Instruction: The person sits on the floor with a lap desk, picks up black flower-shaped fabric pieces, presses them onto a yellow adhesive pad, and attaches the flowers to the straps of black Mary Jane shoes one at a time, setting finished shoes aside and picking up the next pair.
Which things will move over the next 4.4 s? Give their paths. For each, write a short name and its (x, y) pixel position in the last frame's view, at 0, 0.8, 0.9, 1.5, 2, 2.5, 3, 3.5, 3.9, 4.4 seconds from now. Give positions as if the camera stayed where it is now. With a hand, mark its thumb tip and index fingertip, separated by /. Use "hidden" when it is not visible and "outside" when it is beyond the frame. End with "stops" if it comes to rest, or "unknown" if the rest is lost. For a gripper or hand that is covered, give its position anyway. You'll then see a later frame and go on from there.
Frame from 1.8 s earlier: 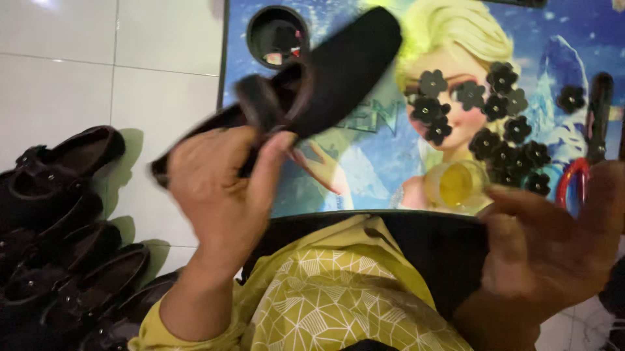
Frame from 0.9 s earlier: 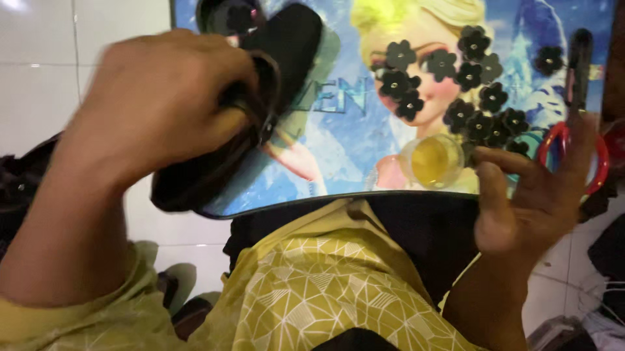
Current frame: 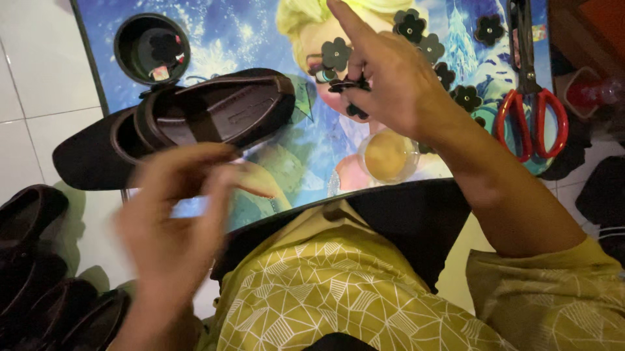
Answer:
black Mary Jane shoe: (176, 127) (176, 127) (176, 127) (176, 127) (176, 127) (176, 127) (176, 127) (176, 127) (176, 127) (192, 128)
black fabric flower: (347, 86) (346, 107) (347, 113) (333, 145) (353, 166) (358, 179) (346, 185) (333, 185) (316, 198) (251, 170)
left hand: (237, 172)/(222, 154) (335, 119)/(337, 101) (334, 123)/(336, 104) (320, 152)/(316, 122) (335, 172)/(337, 133) (335, 186)/(333, 135) (327, 188)/(318, 131) (317, 186)/(306, 131) (305, 192)/(300, 140) (242, 154)/(207, 140)
right hand: (340, 93)/outside (380, 176)/(390, 146) (372, 192)/(384, 158) (376, 205)/(396, 172) (396, 221)/(393, 195) (383, 203)/(363, 186) (382, 197)/(362, 178) (380, 213)/(359, 196) (350, 184)/(353, 177) (303, 152)/(305, 89)

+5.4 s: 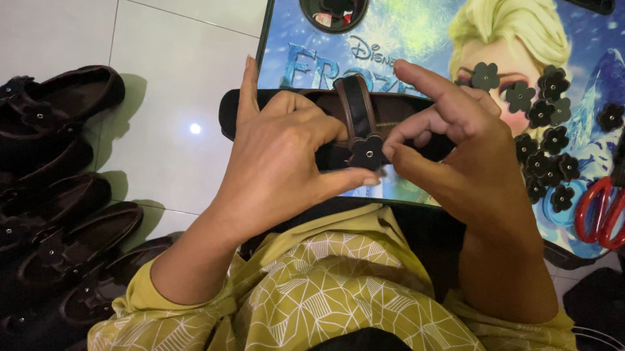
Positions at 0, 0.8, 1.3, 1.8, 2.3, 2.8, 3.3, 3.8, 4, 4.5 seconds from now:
black Mary Jane shoe: (337, 125) (334, 126) (345, 108) (345, 108) (344, 107) (341, 103) (330, 103) (318, 101) (344, 102) (344, 102)
black fabric flower: (368, 153) (360, 162) (358, 143) (357, 143) (355, 143) (355, 149) (338, 142) (323, 141) (347, 144) (347, 144)
black fabric flower: (478, 130) (478, 130) (478, 130) (478, 130) (478, 130) (478, 130) (478, 130) (466, 130) (446, 149) (394, 198)
black fabric flower: (476, 102) (476, 102) (476, 102) (476, 102) (476, 102) (476, 102) (476, 102) (476, 102) (492, 104) (499, 104)
left hand: (369, 183)/(337, 144) (355, 175)/(333, 157) (354, 152)/(335, 136) (354, 152)/(335, 138) (354, 152)/(333, 139) (346, 158)/(318, 141) (318, 151)/(286, 142) (304, 146)/(284, 129) (306, 148)/(243, 104) (373, 203)/(380, 184)
right hand: (388, 153)/(401, 69) (379, 166)/(391, 87) (377, 148)/(404, 91) (375, 147)/(407, 97) (374, 148)/(399, 91) (449, 176)/(537, 128) (484, 136)/(539, 72) (442, 140)/(476, 62) (482, 118)/(533, 59) (387, 229)/(411, 208)

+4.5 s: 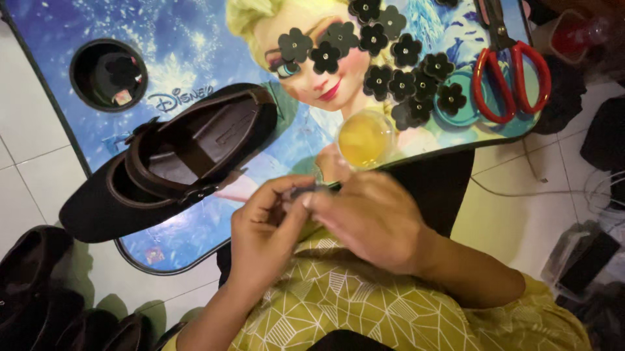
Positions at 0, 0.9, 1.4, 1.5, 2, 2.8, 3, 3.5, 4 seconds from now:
black fabric flower: (305, 193) (297, 177) (303, 173) (308, 173) (326, 183) (327, 184) (323, 184) (313, 193) (253, 201)
left hand: (307, 201)/(306, 179) (296, 183)/(293, 169) (296, 183)/(291, 158) (301, 185)/(295, 157) (315, 198)/(306, 154) (317, 200)/(298, 147) (310, 199)/(291, 145) (299, 204)/(282, 148) (215, 204)/(191, 167)
right hand: (326, 219)/(325, 192) (345, 180)/(361, 144) (358, 192)/(384, 170) (362, 201)/(381, 177) (353, 201)/(335, 187) (354, 199)/(335, 184) (354, 203)/(333, 187) (360, 191)/(354, 183) (306, 172)/(295, 118)

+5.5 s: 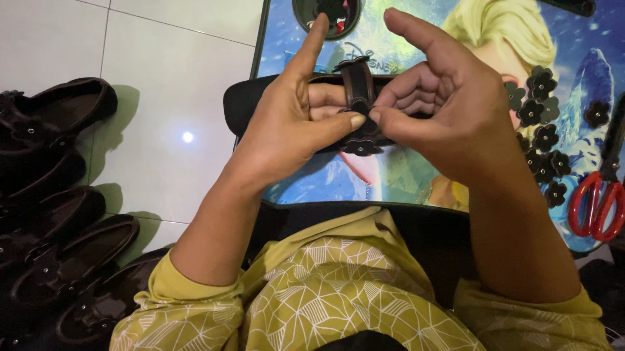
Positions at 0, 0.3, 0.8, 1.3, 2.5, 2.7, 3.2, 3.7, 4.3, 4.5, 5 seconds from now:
black Mary Jane shoe: (342, 109) (343, 109) (343, 111) (340, 122) (350, 109) stops
black fabric flower: (361, 147) (362, 147) (358, 151) (367, 167) (359, 152) stops
black fabric flower: (362, 117) (363, 116) (356, 123) (352, 156) (350, 125) stops
black fabric flower: (491, 104) (491, 104) (491, 104) (491, 104) (486, 99) (448, 174) (372, 188) (378, 187) (406, 203) stops
left hand: (355, 120)/(320, 16) (356, 120)/(318, 17) (352, 129)/(317, 32) (349, 161)/(318, 57) (308, 155)/(271, 93) (378, 208)/(390, 177) (372, 190)/(378, 165) (373, 189)/(381, 166) (393, 199)/(404, 160) (388, 199)/(391, 149) (386, 198)/(385, 145)
right hand: (375, 118)/(392, 19) (375, 118)/(396, 21) (420, 157)/(471, 62) (508, 137)/(588, 64) (475, 111)/(534, 43) (448, 185)/(487, 172) (414, 215)/(446, 188) (423, 223)/(453, 203) (419, 230)/(424, 205) (421, 234)/(417, 208) (422, 234)/(417, 208)

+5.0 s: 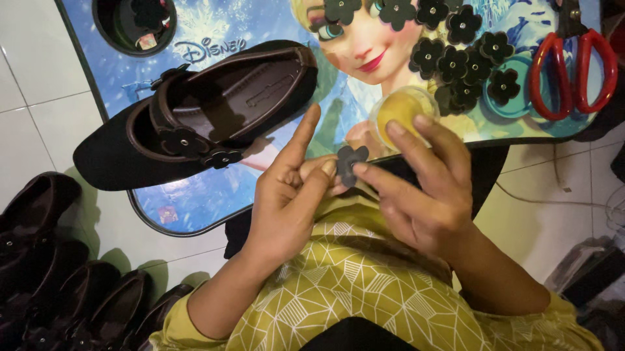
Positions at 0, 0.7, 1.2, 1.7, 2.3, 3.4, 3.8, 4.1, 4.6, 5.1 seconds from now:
black Mary Jane shoe: (197, 117) (197, 117) (197, 117) (204, 131) (211, 160) (216, 158) (217, 157) (204, 140) (218, 127) (223, 122)
black fabric flower: (223, 157) (223, 157) (223, 157) (229, 171) hidden hidden hidden hidden hidden hidden
black fabric flower: (184, 142) (184, 142) (184, 142) (205, 164) hidden hidden hidden (224, 182) (231, 171) (234, 175)
black fabric flower: (352, 165) (351, 183) (320, 133) (277, 137) (292, 160) (279, 163) (280, 164) (260, 125) (255, 124) (258, 130)
left hand: (329, 168)/(312, 112) (326, 180)/(315, 114) (184, 84)/(114, 38) (243, 121)/(180, 58) (251, 161)/(199, 102) (278, 167)/(199, 96) (279, 170)/(209, 98) (253, 127)/(204, 63) (248, 62)/(233, 29) (266, 64)/(249, 22)
right hand: (385, 186)/(362, 165) (379, 172)/(378, 164) (358, 132)/(359, 36) (308, 131)/(283, 38) (319, 160)/(311, 83) (313, 167)/(301, 93) (312, 168)/(300, 91) (320, 139)/(324, 51) (280, 134)/(268, 31) (255, 127)/(241, 7)

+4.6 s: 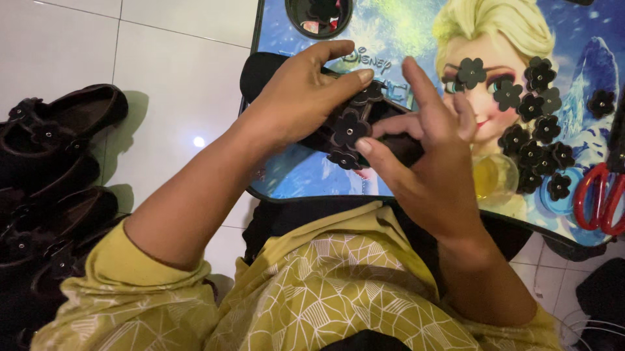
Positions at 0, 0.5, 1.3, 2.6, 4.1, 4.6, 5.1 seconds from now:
black Mary Jane shoe: (337, 119) (343, 116) (343, 116) (330, 128) (321, 132) (325, 119) (329, 116)
black fabric flower: (344, 159) (343, 163) (348, 158) (341, 102) (331, 105) (331, 97) (314, 70)
black fabric flower: (350, 130) (348, 136) (344, 128) (357, 133) (344, 143) (375, 131) (344, 107)
left hand: (367, 79)/(353, 47) (378, 87)/(367, 48) (343, 138)/(317, 66) (332, 118)/(351, 83) (307, 120)/(312, 80) (336, 120)/(327, 138) (271, 49)/(313, 97)
right hand: (363, 148)/(410, 65) (346, 132)/(403, 39) (367, 108)/(359, 50) (363, 129)/(412, 31) (355, 138)/(397, 37) (357, 137)/(429, 45) (370, 98)/(412, 1)

